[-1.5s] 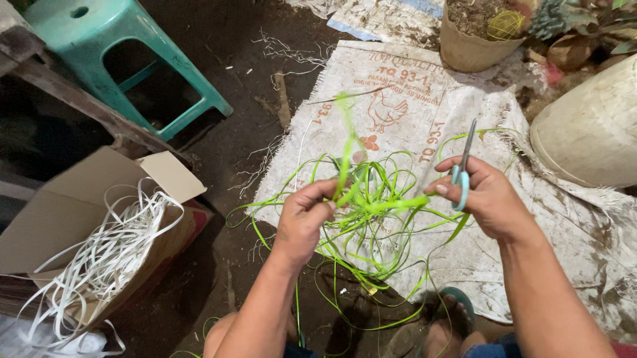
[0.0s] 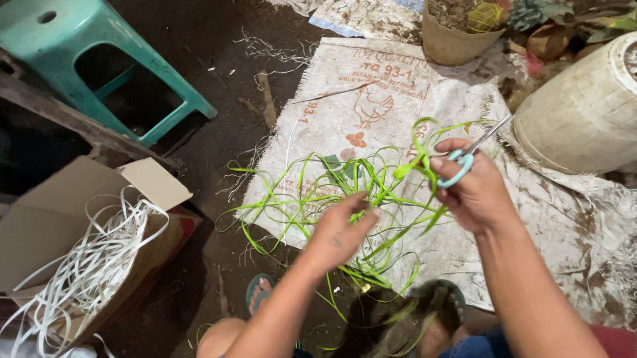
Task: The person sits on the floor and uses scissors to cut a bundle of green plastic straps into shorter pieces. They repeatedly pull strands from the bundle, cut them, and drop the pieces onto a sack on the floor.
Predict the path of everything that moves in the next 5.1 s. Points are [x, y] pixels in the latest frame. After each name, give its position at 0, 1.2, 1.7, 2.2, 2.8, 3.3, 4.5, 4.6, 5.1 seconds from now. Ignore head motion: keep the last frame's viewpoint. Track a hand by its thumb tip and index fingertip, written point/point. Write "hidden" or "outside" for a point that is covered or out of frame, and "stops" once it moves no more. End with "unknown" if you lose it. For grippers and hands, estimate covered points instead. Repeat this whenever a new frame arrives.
scissors with light blue handles: [468, 153] [422, 184] [490, 155] [432, 195] [495, 168] [459, 190] [411, 201] [409, 206] [396, 226]
long green plastic strap: [418, 164] [385, 201] [403, 179] [383, 211] [423, 156] [400, 207] [362, 212] [369, 214] [296, 199]
left hand: [376, 211]/[359, 187] [387, 219]/[377, 200] [365, 215]/[369, 210] [376, 228]/[387, 214] [365, 231]/[362, 200] [381, 238]/[377, 232] [356, 208]/[361, 185] [357, 208]/[365, 187] [229, 150]/[227, 141]
right hand: [435, 164]/[440, 153] [395, 203]/[403, 179] [444, 172]/[447, 156] [414, 227]/[402, 198] [451, 159]/[469, 152] [417, 188]/[432, 173] [389, 227]/[386, 208] [385, 231]/[385, 214] [379, 250]/[380, 234]

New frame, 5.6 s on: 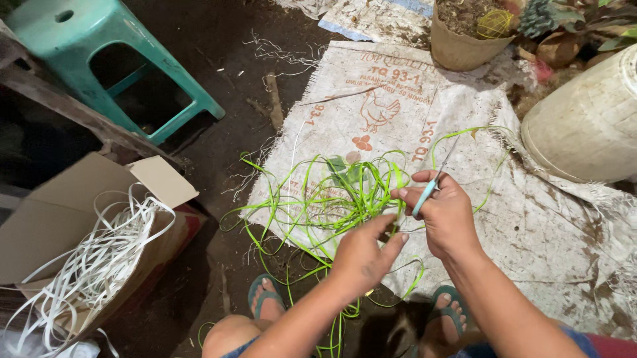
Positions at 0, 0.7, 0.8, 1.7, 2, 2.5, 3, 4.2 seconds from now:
scissors with light blue handles: [434, 182] [426, 171] [412, 184] [377, 220] [381, 232] [388, 216] [362, 241] [359, 247]
long green plastic strap: [400, 199] [399, 227] [368, 210] [362, 200] [368, 204] [332, 176] [327, 197] [321, 197]
left hand: [397, 233]/[390, 217] [403, 249]/[408, 242] [376, 215]/[379, 209] [371, 208]/[370, 204] [370, 212]/[371, 214] [334, 190]/[342, 184] [318, 183]/[328, 182] [313, 182]/[322, 180]
right hand: [403, 192]/[414, 178] [410, 179]/[415, 165] [395, 198]/[393, 183] [379, 242]/[381, 206] [376, 249]/[373, 208] [382, 231]/[377, 206] [366, 258]/[349, 246] [369, 263]/[347, 253]

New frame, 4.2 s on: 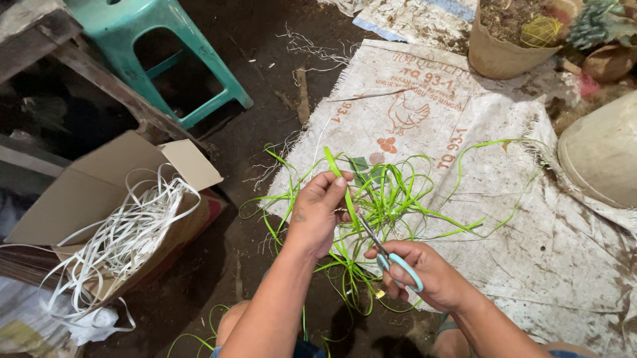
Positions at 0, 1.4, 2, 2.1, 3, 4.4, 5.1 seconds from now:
scissors with light blue handles: [382, 251] [415, 221] [397, 226] [397, 236] [387, 245] [383, 247] [381, 247]
long green plastic strap: [347, 197] [372, 207] [361, 189] [356, 189] [366, 207] stops
left hand: [342, 181]/[350, 180] [377, 206]/[379, 195] [367, 196]/[374, 196] [359, 190]/[365, 187] [357, 188]/[365, 200] [359, 191]/[368, 198] [358, 193]/[367, 197]
right hand: [392, 268]/[369, 256] [395, 239]/[399, 218] [392, 247]/[397, 215] [394, 254]/[391, 224] [387, 262]/[372, 250] [384, 258]/[366, 251] [382, 259]/[367, 254]

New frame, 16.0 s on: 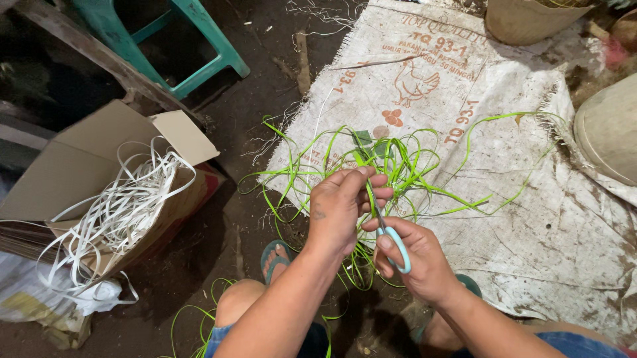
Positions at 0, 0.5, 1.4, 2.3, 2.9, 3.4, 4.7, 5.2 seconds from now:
long green plastic strap: [369, 195] [369, 195] [365, 191] [363, 189] [367, 192] [364, 190] [365, 195] [357, 186]
left hand: [363, 169]/[375, 172] [361, 167]/[372, 170] [356, 164]/[368, 166] [355, 161]/[364, 163] [360, 168]/[371, 171] [355, 162]/[365, 166] [358, 167]/[368, 170] [348, 164]/[359, 165]

